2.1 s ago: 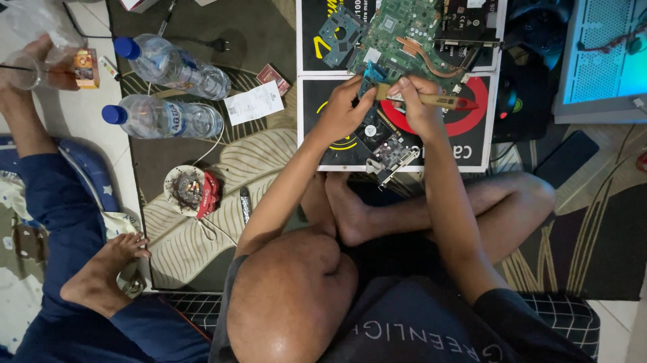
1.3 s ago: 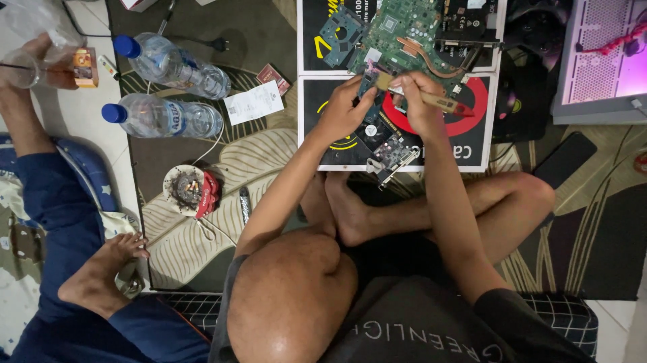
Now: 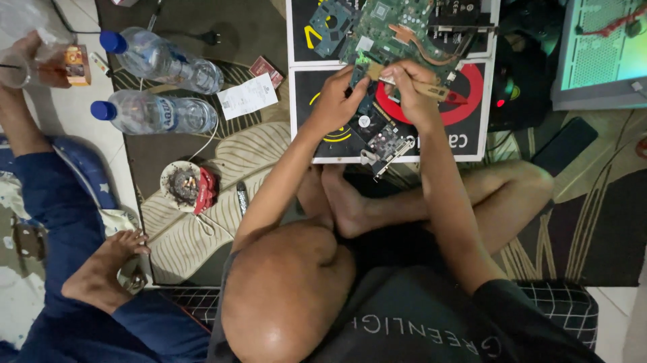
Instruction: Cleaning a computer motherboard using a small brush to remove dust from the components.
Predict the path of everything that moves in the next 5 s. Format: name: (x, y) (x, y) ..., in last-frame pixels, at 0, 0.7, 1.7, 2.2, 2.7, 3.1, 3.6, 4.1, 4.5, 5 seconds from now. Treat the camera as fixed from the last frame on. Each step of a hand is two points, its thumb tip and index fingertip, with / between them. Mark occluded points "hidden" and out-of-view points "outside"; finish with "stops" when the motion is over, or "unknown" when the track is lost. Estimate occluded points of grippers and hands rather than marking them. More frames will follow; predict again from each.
left hand: (366, 83)/(370, 78) (367, 84)/(372, 79) (366, 82)/(372, 91) (368, 83)/(371, 89) stops
right hand: (395, 69)/(384, 74) (398, 70)/(383, 80) (410, 60)/(387, 68) (406, 67)/(385, 83) (400, 67)/(383, 79) (396, 69)/(383, 81) stops

